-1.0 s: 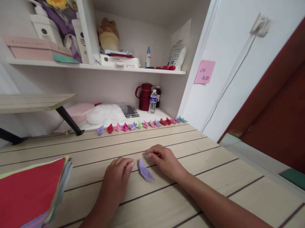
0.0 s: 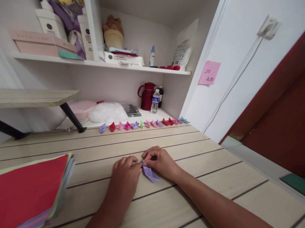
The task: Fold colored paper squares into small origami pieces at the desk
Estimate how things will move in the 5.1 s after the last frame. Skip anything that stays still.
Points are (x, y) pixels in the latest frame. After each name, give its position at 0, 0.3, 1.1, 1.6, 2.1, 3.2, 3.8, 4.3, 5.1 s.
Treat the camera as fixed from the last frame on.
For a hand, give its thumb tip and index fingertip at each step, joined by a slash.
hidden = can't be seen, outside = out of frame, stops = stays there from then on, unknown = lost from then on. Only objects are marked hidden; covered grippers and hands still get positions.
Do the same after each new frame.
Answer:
purple origami paper boat: (151, 174) (151, 173) (153, 171) (154, 168) (153, 167) (152, 172) (161, 173) (160, 178) (157, 169)
left hand: (136, 168)/(143, 168) (137, 169)/(143, 165) (137, 167)/(143, 166) (136, 167)/(140, 159) (139, 173)/(143, 164) (140, 170)/(143, 162) (154, 185)/(155, 175) (153, 188)/(154, 189) (148, 173)/(149, 167)
right hand: (144, 164)/(145, 164) (145, 159)/(144, 163) (144, 160)/(144, 163) (152, 153)/(149, 149) (157, 172)/(158, 165) (153, 170)/(152, 171) (160, 170)/(158, 173) (159, 177)/(158, 178) (158, 167)/(158, 169)

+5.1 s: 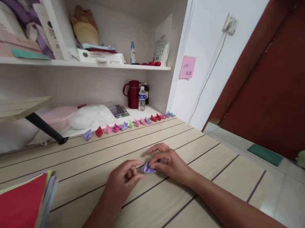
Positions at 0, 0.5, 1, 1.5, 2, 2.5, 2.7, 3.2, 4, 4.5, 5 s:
purple origami paper boat: (148, 168) (153, 157) (147, 163) (145, 164) (145, 164) (146, 164) (145, 163) (150, 162) (152, 158) (151, 160) (150, 160)
left hand: (140, 174)/(141, 168) (130, 161)/(128, 162) (141, 171)/(141, 162) (139, 169)/(141, 165) (138, 167)/(140, 167) (138, 166)/(139, 171) (132, 163)/(133, 169) (122, 156)/(128, 165) (130, 158)/(132, 168) (135, 168)/(139, 161) (133, 169)/(135, 166)
right hand: (149, 166)/(149, 168) (154, 156)/(154, 158) (152, 164)/(148, 167) (151, 166)/(146, 169) (150, 166)/(145, 170) (150, 165)/(146, 168) (151, 160)/(148, 164) (152, 158)/(151, 160) (162, 147)/(160, 151) (163, 153)/(159, 148) (162, 170)/(155, 156)

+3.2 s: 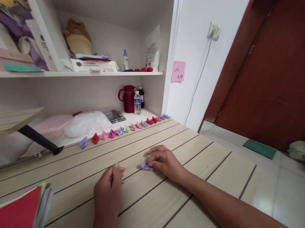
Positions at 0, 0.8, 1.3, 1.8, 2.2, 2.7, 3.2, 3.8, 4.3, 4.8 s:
left hand: (118, 163)/(124, 172) (126, 164)/(128, 174) (132, 173)/(135, 167) (131, 174)/(132, 172) (135, 178)/(142, 169) (138, 177)/(143, 170) (136, 177)/(142, 171) (136, 174)/(137, 164) (132, 172)/(134, 164) (136, 176)/(143, 171)
right hand: (149, 162)/(147, 164) (157, 151)/(156, 155) (160, 156)/(155, 151) (158, 174)/(151, 160) (161, 178)/(149, 158) (159, 169)/(152, 166) (152, 167)/(147, 169) (151, 164)/(149, 166) (156, 158)/(153, 163) (156, 160)/(153, 164)

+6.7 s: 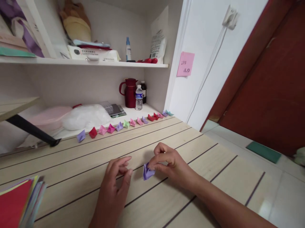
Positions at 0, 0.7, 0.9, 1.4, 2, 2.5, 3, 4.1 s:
purple origami paper boat: (148, 172) (144, 186) (144, 184) (146, 179) (128, 174) (137, 173) (136, 172) (132, 182)
left hand: (130, 170)/(130, 160) (127, 170)/(131, 168) (122, 171)/(126, 168) (127, 177)/(128, 166) (124, 179)/(122, 163) (129, 180)/(134, 180) (127, 176)/(130, 181) (128, 184)/(132, 192)
right hand: (150, 165)/(148, 168) (154, 200)/(150, 181) (155, 210)/(148, 195) (154, 190)/(156, 189) (141, 177)/(141, 167) (146, 177)/(144, 170) (141, 183)/(140, 175) (137, 185)/(137, 185)

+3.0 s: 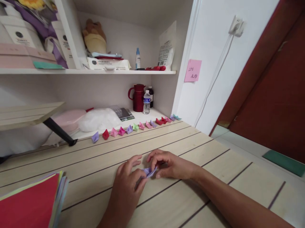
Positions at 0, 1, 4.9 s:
purple origami paper boat: (150, 172) (148, 181) outside
left hand: (141, 175)/(144, 180) (144, 183)/(148, 190) unknown
right hand: (156, 182)/(154, 174) (152, 184)/(152, 184) outside

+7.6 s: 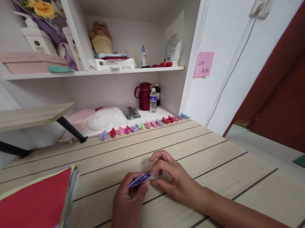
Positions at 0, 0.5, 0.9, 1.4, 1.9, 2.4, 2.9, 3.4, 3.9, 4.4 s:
purple origami paper boat: (140, 180) (143, 178) (145, 170) (148, 167) (150, 169) (150, 172) (150, 176) (150, 174) (151, 177) (152, 168)
left hand: (150, 180)/(146, 179) (150, 183)/(146, 174) (146, 179)/(140, 167) (134, 179)/(143, 168) (139, 179)/(147, 173) (140, 179)/(148, 180) (141, 183)/(146, 187) (140, 182)/(146, 186) (138, 185)/(146, 192) (140, 180)/(149, 170)
right hand: (156, 180)/(152, 178) (153, 179)/(150, 182) (159, 168)/(151, 172) (161, 164)/(155, 168) (159, 168)/(154, 172) (159, 170)/(154, 175) (161, 177)/(153, 182) (158, 172)/(155, 175) (161, 175)/(159, 184) (160, 168)/(159, 170)

